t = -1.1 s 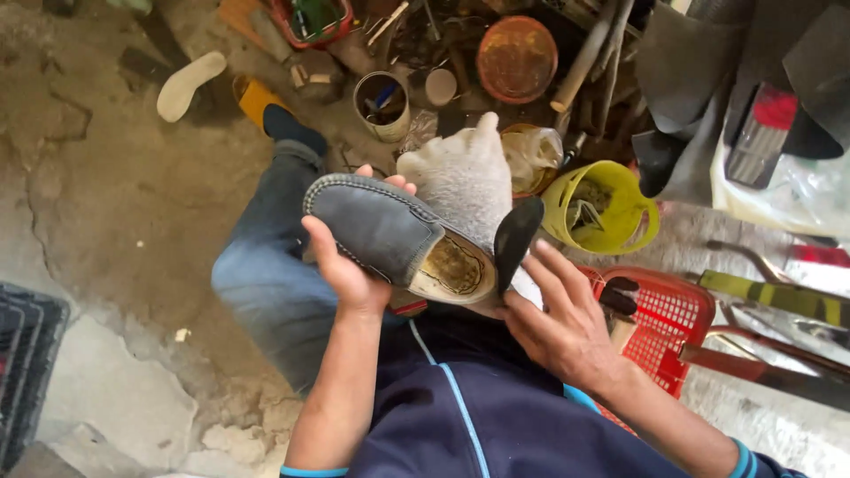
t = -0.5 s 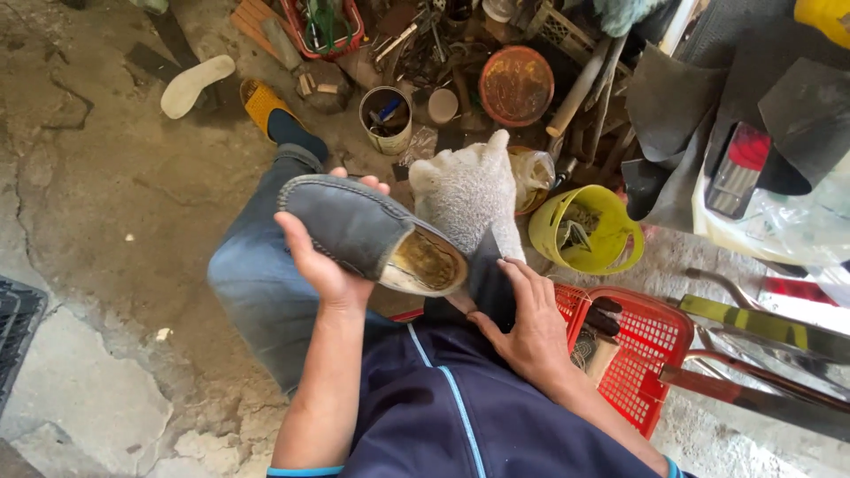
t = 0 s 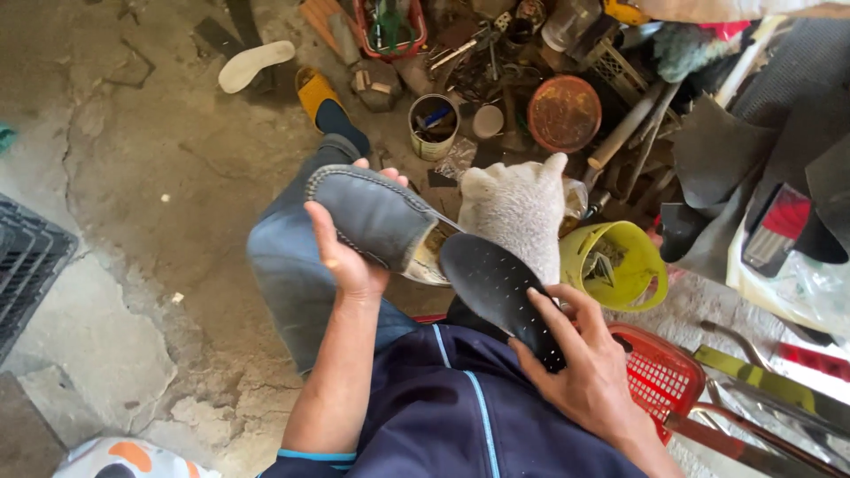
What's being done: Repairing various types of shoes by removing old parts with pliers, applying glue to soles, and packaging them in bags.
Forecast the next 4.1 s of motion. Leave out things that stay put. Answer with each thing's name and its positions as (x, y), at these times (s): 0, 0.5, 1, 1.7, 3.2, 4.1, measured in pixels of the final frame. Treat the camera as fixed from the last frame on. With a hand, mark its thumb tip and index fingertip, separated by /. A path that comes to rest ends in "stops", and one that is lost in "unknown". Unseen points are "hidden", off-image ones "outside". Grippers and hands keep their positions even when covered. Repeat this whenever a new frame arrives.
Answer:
dark gray leather loafer: (388, 228) (427, 244) (430, 251) (531, 250) (520, 267) (383, 231)
black perforated insole: (502, 297) (470, 286) (477, 285) (584, 254) (547, 252) (408, 269)
left hand: (308, 208)/(361, 167) (351, 205)/(408, 175) (340, 216)/(400, 176) (438, 242)/(469, 201) (478, 324)/(465, 270) (313, 216)/(383, 178)
right hand: (516, 344)/(533, 290) (459, 319)/(482, 263) (493, 303)/(505, 306) (573, 245)/(592, 230) (584, 226)/(587, 207) (471, 310)/(460, 275)

